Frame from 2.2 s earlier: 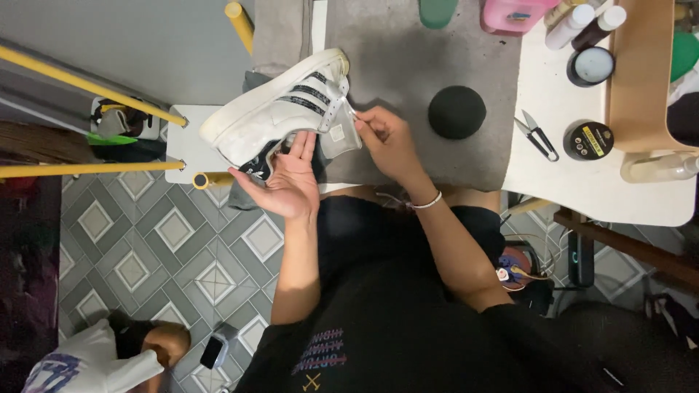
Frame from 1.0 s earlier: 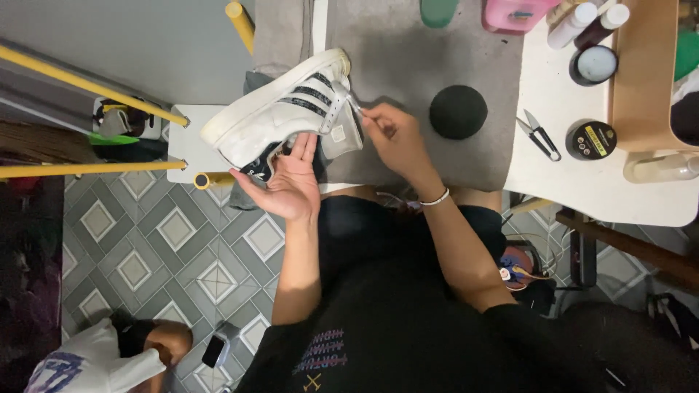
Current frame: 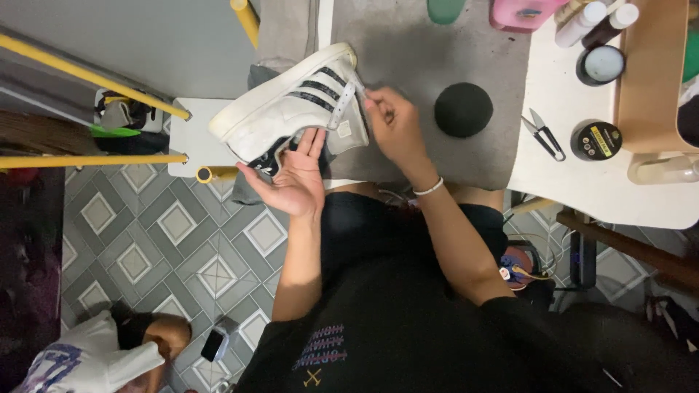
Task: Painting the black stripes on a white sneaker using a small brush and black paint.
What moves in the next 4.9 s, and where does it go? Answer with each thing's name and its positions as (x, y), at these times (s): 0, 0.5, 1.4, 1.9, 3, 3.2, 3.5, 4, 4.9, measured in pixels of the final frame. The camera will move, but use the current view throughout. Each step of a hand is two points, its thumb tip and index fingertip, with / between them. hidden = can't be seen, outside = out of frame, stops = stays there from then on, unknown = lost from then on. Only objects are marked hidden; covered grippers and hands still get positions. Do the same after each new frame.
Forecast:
white sneaker with black stripes: (289, 107) (298, 107) (327, 100) (363, 97) (376, 102) (370, 98) (377, 112) (396, 88) (362, 103)
small brush: (365, 92) (363, 92) (374, 101) (417, 111) (441, 138) (422, 142) (566, 27) (531, 31) (473, 38)
left hand: (239, 171)/(264, 134) (250, 170)/(271, 134) (303, 126)/(331, 108) (352, 122)/(372, 101) (324, 100)/(380, 108) (321, 97)/(363, 132) (384, 160)/(354, 176) (410, 155)/(374, 169) (338, 150)/(340, 177)
right hand: (364, 108)/(361, 104) (368, 112)/(366, 109) (385, 113)/(383, 107) (424, 124)/(418, 118) (453, 156)/(439, 152) (437, 157)/(431, 153) (572, 38)/(565, 33) outside (491, 45)/(485, 55)

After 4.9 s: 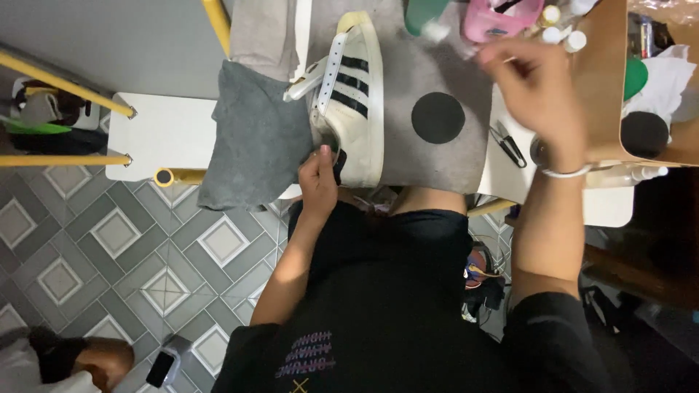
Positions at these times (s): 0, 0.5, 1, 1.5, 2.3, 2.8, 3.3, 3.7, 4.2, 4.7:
small brush: (464, 47) (396, 100) (407, 99) (405, 127) (384, 181) (368, 181) (354, 175) (376, 165) (386, 149) (387, 105)
left hand: (325, 151)/(324, 178) (322, 152)/(328, 177) (323, 149)/(328, 179) (319, 148)/(329, 178) (319, 150)/(330, 177) (316, 152)/(330, 176) (322, 149)/(333, 174) (323, 149)/(334, 174) (326, 149)/(335, 140) (326, 149)/(330, 177)
right hand: (481, 54)/(474, 64) (395, 99)/(385, 95) (409, 113)/(404, 115) (412, 127)/(406, 124) (388, 186)/(382, 182) (375, 189)/(370, 180) (364, 185)/(360, 181) (385, 181)/(381, 172) (392, 167)/(388, 164) (395, 121)/(389, 115)

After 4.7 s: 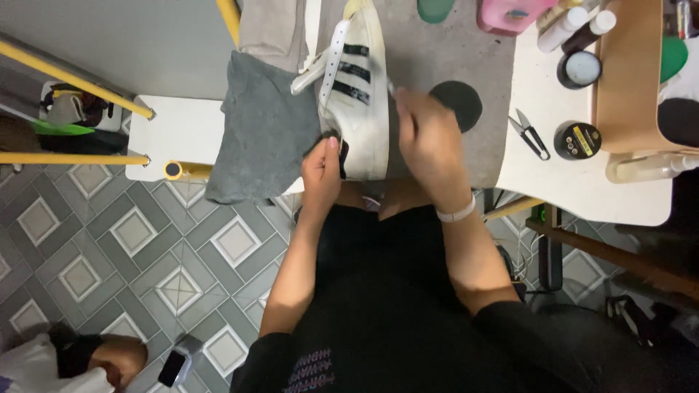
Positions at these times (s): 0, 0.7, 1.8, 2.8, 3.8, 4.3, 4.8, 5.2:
small brush: (393, 91) (391, 84) (379, 38) (369, 50) (381, 90) (403, 97) (417, 78) (428, 63)
left hand: (330, 140)/(334, 169) (333, 139)/(336, 170) (322, 113)/(347, 103) (316, 83)/(335, 63) (323, 87)/(330, 66) (325, 87)/(337, 66) (320, 84)/(340, 56) (324, 89)/(343, 72)
right hand: (401, 107)/(396, 102) (403, 97)/(397, 96) (392, 40)/(409, 53) (388, 63)/(381, 73) (381, 104)/(376, 112) (425, 90)/(409, 94) outside outside

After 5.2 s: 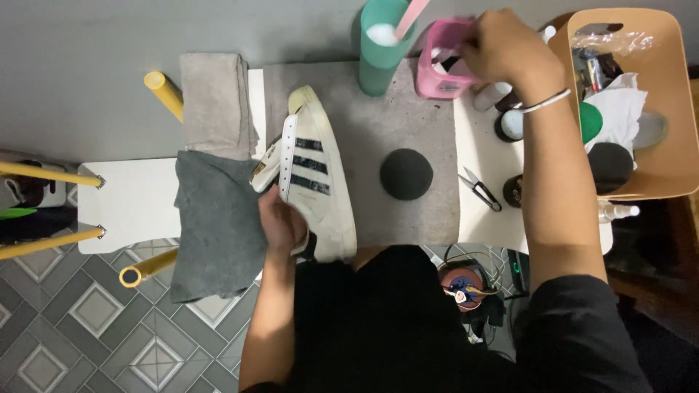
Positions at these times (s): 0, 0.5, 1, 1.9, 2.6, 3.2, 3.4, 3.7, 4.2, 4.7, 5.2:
white sneaker with black stripes: (313, 175) (313, 190) (313, 188) (315, 178) (312, 181) (313, 183) (314, 179) stops
small brush: (375, 166) (385, 146) (341, 208) (334, 180) (350, 209) (360, 206) (340, 196) (331, 177) (336, 188) (344, 178) (333, 194)
right hand: (464, 46)/(474, 60) (404, 153)/(397, 154) (350, 214)/(338, 212) (337, 189)/(331, 189) (359, 214)/(346, 210) (364, 217)/(353, 211) (351, 205)/(340, 200) (338, 187)/(331, 188) (341, 200)/(333, 196) (352, 188)/(339, 188) (342, 193)/(333, 190)

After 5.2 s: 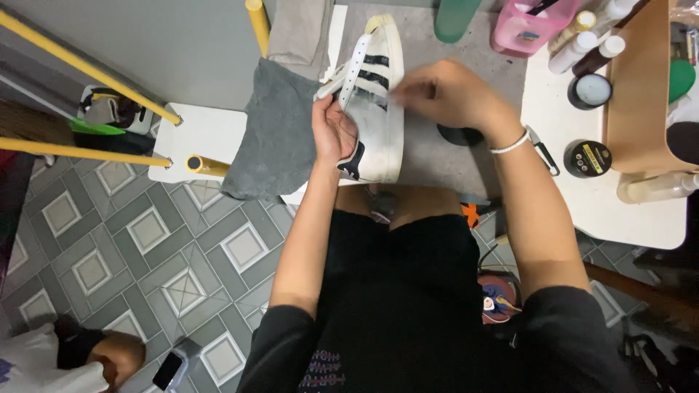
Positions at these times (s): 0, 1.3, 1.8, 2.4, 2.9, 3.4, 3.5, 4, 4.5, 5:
small brush: (391, 95) (419, 62) (393, 57) (404, 42) (400, 30) (399, 24) (391, 39) (395, 28) (388, 51) (385, 58)
left hand: (330, 96)/(354, 86) (328, 59)/(364, 63) (326, 59)/(363, 55) (328, 60)/(366, 58) (328, 62)/(366, 60) (327, 60)/(363, 58) (327, 60)/(365, 60) (327, 59)/(364, 58) (327, 62)/(363, 58) (322, 64)/(349, 53)
right hand: (400, 94)/(392, 93) (428, 70)/(415, 65) (418, 51)/(404, 60) (417, 38)/(406, 41) (405, 40)/(400, 45) (403, 38)/(395, 41) (415, 34)/(395, 42) (413, 41)/(421, 50) (398, 38)/(388, 49) (394, 68)/(383, 78)

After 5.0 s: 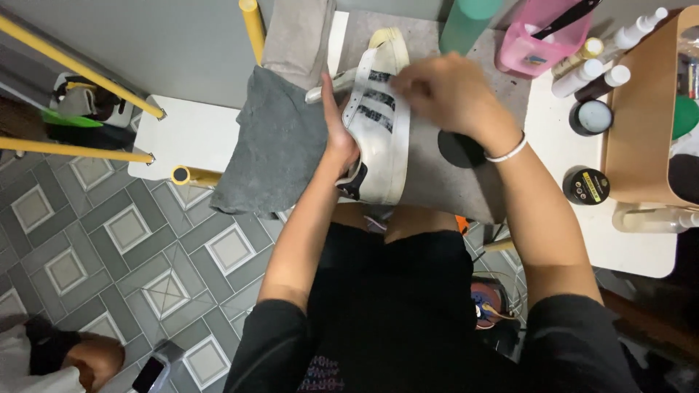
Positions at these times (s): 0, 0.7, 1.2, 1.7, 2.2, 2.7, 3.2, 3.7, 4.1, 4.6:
small brush: (393, 83) (391, 102) (395, 105) (403, 112) (412, 119) (420, 119) (414, 147) (418, 148) (419, 161) (412, 123)
left hand: (324, 82)/(352, 69) (313, 86)/(373, 72) (311, 84)/(375, 73) (312, 84)/(376, 74) (314, 84)/(375, 75) (313, 84)/(372, 74) (313, 83)/(375, 76) (315, 84)/(373, 75) stops
right hand: (402, 94)/(390, 104) (394, 114)/(389, 117) (398, 113)/(395, 112) (416, 107)/(406, 109) (418, 123)/(409, 120) (422, 128)/(413, 124) (416, 146)/(409, 142) (421, 166)/(411, 159) (423, 177)/(417, 173) (411, 142)/(405, 138)

